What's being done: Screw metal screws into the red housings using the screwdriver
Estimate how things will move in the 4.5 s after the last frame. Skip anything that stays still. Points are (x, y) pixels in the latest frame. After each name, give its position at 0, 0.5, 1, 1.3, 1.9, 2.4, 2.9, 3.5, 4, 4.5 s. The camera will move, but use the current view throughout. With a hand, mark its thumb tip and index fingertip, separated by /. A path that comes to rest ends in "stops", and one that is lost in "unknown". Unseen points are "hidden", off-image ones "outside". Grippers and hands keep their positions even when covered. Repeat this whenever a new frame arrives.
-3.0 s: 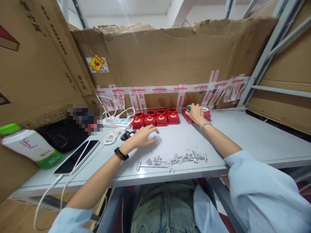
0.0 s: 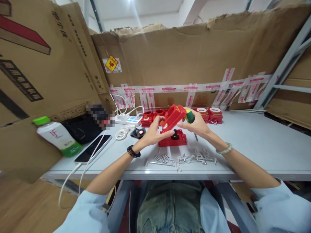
green and yellow screwdriver: (190, 118) (199, 113) (197, 115) (196, 119) (196, 120) stops
red housing cover: (173, 117) (184, 115) (182, 116) (182, 119) (181, 120) (181, 120) (181, 122) (180, 122) stops
white plastic ring: hidden hidden (124, 123) (175, 117) (173, 119) stops
left hand: (174, 131)/(167, 121) (135, 132)/(128, 126) (133, 127)/(129, 120) (176, 123)/(175, 108) (176, 127)/(175, 111) (175, 130)/(176, 108) (175, 129)/(178, 112) (174, 126)/(175, 111) stops
right hand: (176, 125)/(177, 110) (185, 113)/(186, 106) (183, 120)/(184, 106) (182, 128)/(181, 108) (181, 130)/(180, 109) (182, 128)/(180, 109) (181, 127)/(179, 112) (180, 130)/(179, 111) (180, 132)/(180, 109) (180, 132)/(181, 109)

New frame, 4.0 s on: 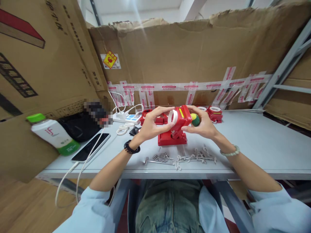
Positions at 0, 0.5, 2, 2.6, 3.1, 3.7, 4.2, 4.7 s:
left hand: (173, 124)/(175, 109) (174, 124)/(175, 109) (174, 125)/(175, 109) (174, 125)/(177, 108) (174, 124)/(172, 102) (173, 122)/(170, 102) (175, 125)/(176, 111) (173, 121)/(174, 110)

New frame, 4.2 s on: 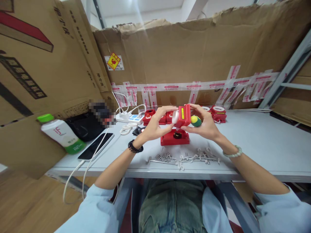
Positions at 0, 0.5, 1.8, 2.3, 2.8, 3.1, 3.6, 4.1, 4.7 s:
green and yellow screwdriver: (196, 121) (195, 122) hidden (197, 120) (191, 125) (196, 118) (197, 116) (198, 116) (201, 114)
red housing cover: (182, 117) (181, 117) (194, 134) (181, 119) (174, 125) (178, 117) (179, 115) (180, 115) (182, 111)
white plastic ring: (175, 116) (174, 117) (182, 127) (175, 117) (177, 122) (184, 112) (186, 110) (186, 110) (189, 107)
black switch module with red button: hidden hidden hidden hidden hidden (137, 132) (142, 130) (141, 130) (179, 130)
left hand: (178, 125)/(178, 111) (175, 121)/(176, 110) (181, 134)/(190, 122) (181, 133)/(178, 108) (172, 133)/(178, 111) (168, 117)/(166, 101) (146, 135)/(145, 127) (145, 133)/(145, 129) (182, 131)/(182, 128)

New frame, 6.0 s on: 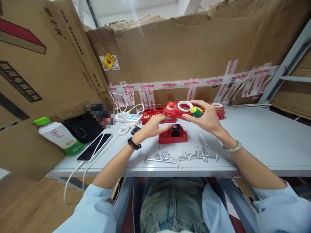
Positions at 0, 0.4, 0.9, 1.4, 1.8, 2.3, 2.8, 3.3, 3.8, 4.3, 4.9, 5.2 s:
green and yellow screwdriver: (196, 112) (196, 112) (196, 112) (199, 110) (198, 111) (198, 111) (198, 111) (198, 111) (188, 120) (185, 126) stops
red housing cover: (178, 110) (178, 111) (178, 110) (180, 108) (180, 109) (179, 109) (179, 109) (179, 109) (171, 121) (171, 127) (172, 129) (172, 130)
white plastic ring: (185, 106) (184, 106) (185, 106) (188, 103) (187, 104) (186, 105) (187, 104) (186, 105) (176, 117) (175, 123) (175, 125) (176, 126)
left hand: (172, 126)/(174, 120) (136, 140)/(134, 136) (139, 139)/(139, 133) (177, 127)/(178, 123) (177, 128)/(180, 123) (178, 129)/(179, 123) (177, 129)/(178, 125) (178, 129)/(179, 122) (175, 129)/(175, 109) (177, 136)/(177, 120) (178, 138)/(177, 123) (178, 139)/(177, 124)
right hand: (183, 115)/(188, 103) (183, 116)/(187, 104) (183, 115)/(187, 104) (185, 113)/(190, 101) (185, 114)/(189, 102) (185, 114)/(189, 103) (185, 114)/(189, 102) (185, 115)/(189, 103) (178, 125)/(176, 114) (178, 132)/(177, 128) stops

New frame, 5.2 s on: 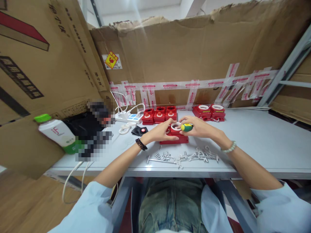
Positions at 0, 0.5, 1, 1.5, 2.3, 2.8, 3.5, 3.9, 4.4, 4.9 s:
green and yellow screwdriver: (187, 127) (188, 126) (188, 126) (187, 127) (188, 120) (174, 131) (197, 116) (205, 110) (201, 111) (196, 110)
right hand: (181, 133)/(179, 130) (182, 132)/(176, 120) (182, 133)/(180, 125) (182, 134)/(179, 125) (177, 112)/(185, 120) (169, 129)/(171, 131) (192, 107)/(196, 112) (204, 103)/(206, 106) (200, 105)/(201, 109) (194, 106)/(200, 112)

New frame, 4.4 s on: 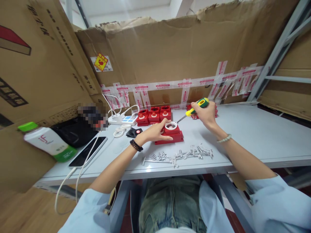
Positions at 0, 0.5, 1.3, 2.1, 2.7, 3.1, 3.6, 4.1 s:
green and yellow screwdriver: (194, 109) (189, 109) (177, 106) stops
right hand: (192, 104)/(194, 107) (187, 105)/(192, 110) (171, 99)/(173, 91) (174, 104)/(171, 93) (173, 104)/(174, 94) (171, 105)/(173, 94) (174, 105)/(177, 96) (176, 106)/(176, 96)

